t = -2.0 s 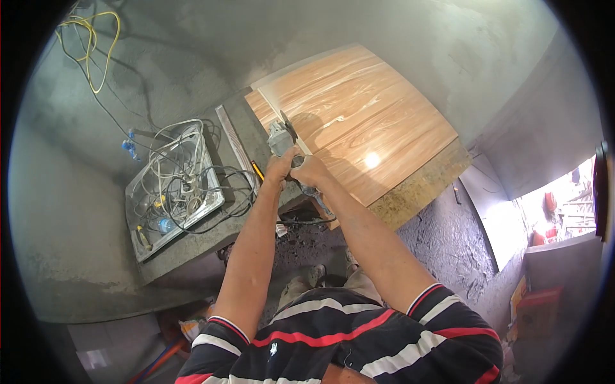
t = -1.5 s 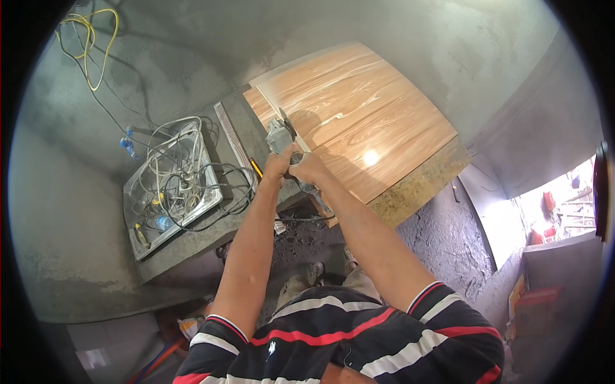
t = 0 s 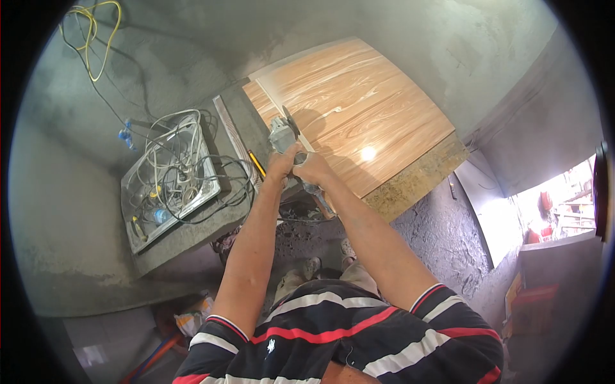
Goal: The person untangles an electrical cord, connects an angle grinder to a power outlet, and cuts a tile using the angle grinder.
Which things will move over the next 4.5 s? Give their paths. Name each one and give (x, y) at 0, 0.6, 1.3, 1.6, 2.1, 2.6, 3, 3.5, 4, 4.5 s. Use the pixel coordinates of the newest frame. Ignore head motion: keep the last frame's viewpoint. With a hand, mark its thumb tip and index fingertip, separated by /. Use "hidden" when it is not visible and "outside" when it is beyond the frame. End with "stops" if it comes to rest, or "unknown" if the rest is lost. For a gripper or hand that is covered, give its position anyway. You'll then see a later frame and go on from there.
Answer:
gray angle grinder: (288, 148) (289, 148) (292, 151) (294, 152) (295, 154) (297, 158) (297, 160) (298, 162) (301, 167) (302, 168)
left hand: (298, 145)/(297, 150) (297, 143)/(298, 152) (300, 147)/(299, 157) (303, 149)/(300, 155) (303, 153)/(298, 162) (307, 156)/(305, 161) (309, 158)/(307, 163) (308, 160)/(308, 166) (312, 165)/(311, 170) (312, 167)/(312, 172)
right hand: (295, 171)/(304, 163) (295, 170)/(304, 163) (299, 174)/(309, 169) (302, 176)/(311, 171) (304, 178)/(311, 173) (305, 181)/(314, 177) (305, 184)/(315, 178) (307, 187)/(316, 181) (308, 192)/(318, 185) (310, 194)/(319, 184)

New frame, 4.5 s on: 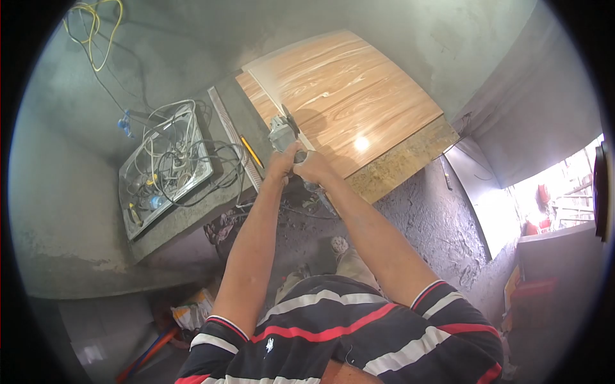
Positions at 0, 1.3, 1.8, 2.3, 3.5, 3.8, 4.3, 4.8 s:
gray angle grinder: (288, 146) (291, 152) (292, 153) (294, 155) (296, 155) stops
left hand: (298, 143)/(299, 149) (302, 149)/(302, 154) (302, 151)/(303, 157) (304, 153)/(304, 159) (306, 153)/(305, 158) (308, 156)/(307, 160) stops
right hand: (296, 170)/(306, 162) (298, 174)/(307, 166) (300, 177)/(309, 167) (301, 179)/(312, 171) (305, 181)/(314, 172) (305, 182)/(314, 170) (306, 183)/(316, 175) (306, 185)/(315, 176)

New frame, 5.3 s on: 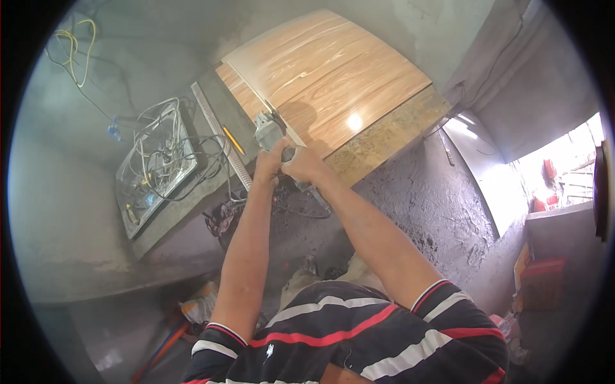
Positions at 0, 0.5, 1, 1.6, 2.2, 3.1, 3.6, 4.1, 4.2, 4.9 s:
gray angle grinder: (275, 143) (276, 145) (277, 147) (279, 150) (280, 151) (283, 157) (286, 161) stops
left hand: (283, 139)/(285, 144) (285, 141)/(287, 147) (287, 146)/(289, 150) (290, 148)/(292, 153) (291, 147)/(292, 154) (295, 153)/(297, 159) (298, 158)/(299, 164) stops
right hand: (285, 167)/(295, 153) (285, 169)/(295, 159) (287, 174)/(298, 161) (290, 176)/(302, 171) (292, 177)/(302, 170) (294, 184)/(305, 174) (295, 188)/(307, 181) stops

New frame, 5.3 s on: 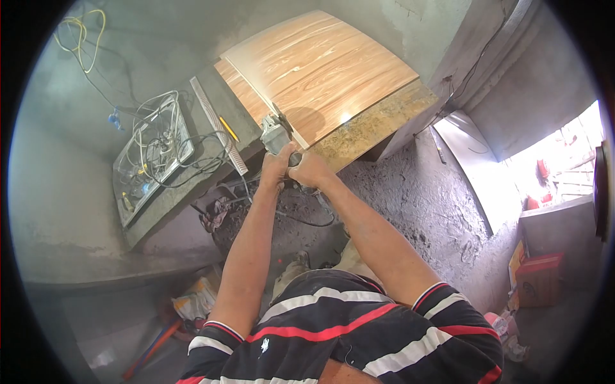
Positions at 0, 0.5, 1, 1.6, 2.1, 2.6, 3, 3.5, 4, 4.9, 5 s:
gray angle grinder: (281, 147) (281, 148) (285, 152) (288, 156) (287, 156) (289, 158) (289, 159) (292, 162) (293, 164) (298, 172) (299, 172)
left hand: (292, 145)/(293, 151) (294, 146)/(293, 151) (296, 150)/(296, 155) (299, 153)/(299, 157) (298, 152)/(298, 156) (301, 153)/(300, 159) (301, 157)/(301, 161) (304, 160)/(302, 163) (304, 161)/(300, 161) (309, 171)/(304, 170) (309, 172)/(306, 171)
right hand: (289, 171)/(299, 162) (288, 171)/(302, 166) (292, 175)/(304, 170) (295, 181)/(309, 177) (295, 181)/(307, 176) (295, 183)/(310, 178) (299, 184)/(310, 178) (299, 187)/(311, 174) (300, 190)/(309, 172) (305, 199)/(316, 178) (306, 200)/(317, 178)

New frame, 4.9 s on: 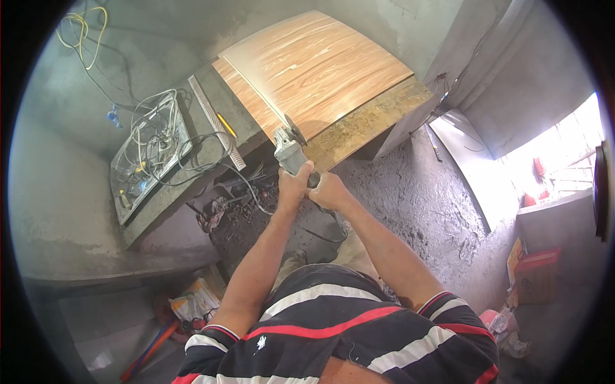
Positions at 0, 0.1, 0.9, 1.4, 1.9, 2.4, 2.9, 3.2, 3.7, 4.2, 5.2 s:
gray angle grinder: (296, 164) (297, 165) (298, 167) (295, 164) (288, 153) (286, 151) (289, 155) (290, 157) (291, 160) (292, 161) (296, 165)
left hand: (307, 163)/(302, 163) (307, 164)/(303, 164) (310, 167)/(304, 165) (308, 163)/(302, 162) (301, 152)/(298, 152) (298, 147)/(298, 149) (300, 152)/(300, 155) (301, 154)/(301, 156) (302, 156)/(300, 159) (306, 159)/(298, 160) (309, 165)/(302, 165)
right hand: (303, 191)/(313, 171) (304, 191)/(315, 171) (305, 195)/(320, 175) (303, 189)/(313, 173) (297, 179)/(306, 168) (296, 176)/(306, 170) (298, 180)/(308, 169) (300, 182)/(307, 169) (301, 184)/(310, 171) (303, 186)/(312, 170) (303, 193)/(315, 174)

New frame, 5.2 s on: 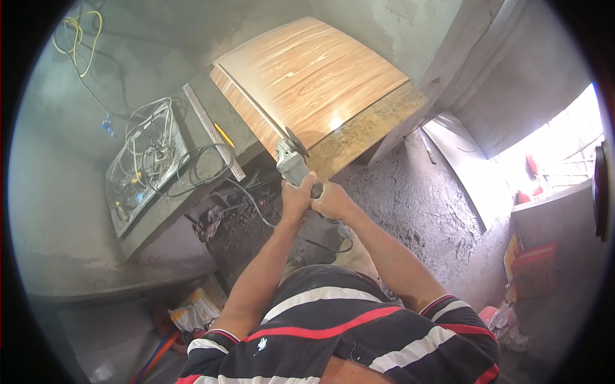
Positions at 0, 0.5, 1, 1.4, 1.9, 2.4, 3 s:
gray angle grinder: (298, 175) (256, 166) (212, 174) (201, 175) (225, 114) (229, 95) (230, 90)
yellow pencil: (225, 135) (225, 135) (225, 135) (225, 135) (225, 135) (230, 114) (228, 125)
long metal ruler: (211, 131) (211, 131) (211, 131) (211, 131) (211, 131) (205, 127) (190, 133)
left hand: (312, 175)/(303, 174) (238, 170)/(257, 159) (206, 173)/(218, 164) (194, 176)/(212, 165) (200, 123)/(198, 126) (201, 116)/(194, 116) (216, 125)/(219, 120)
right hand: (307, 202)/(318, 183) (266, 199)/(271, 178) (222, 205)/(228, 190) (205, 205)/(215, 189) (221, 147)/(233, 132) (225, 124)/(236, 112) (219, 118)/(235, 109)

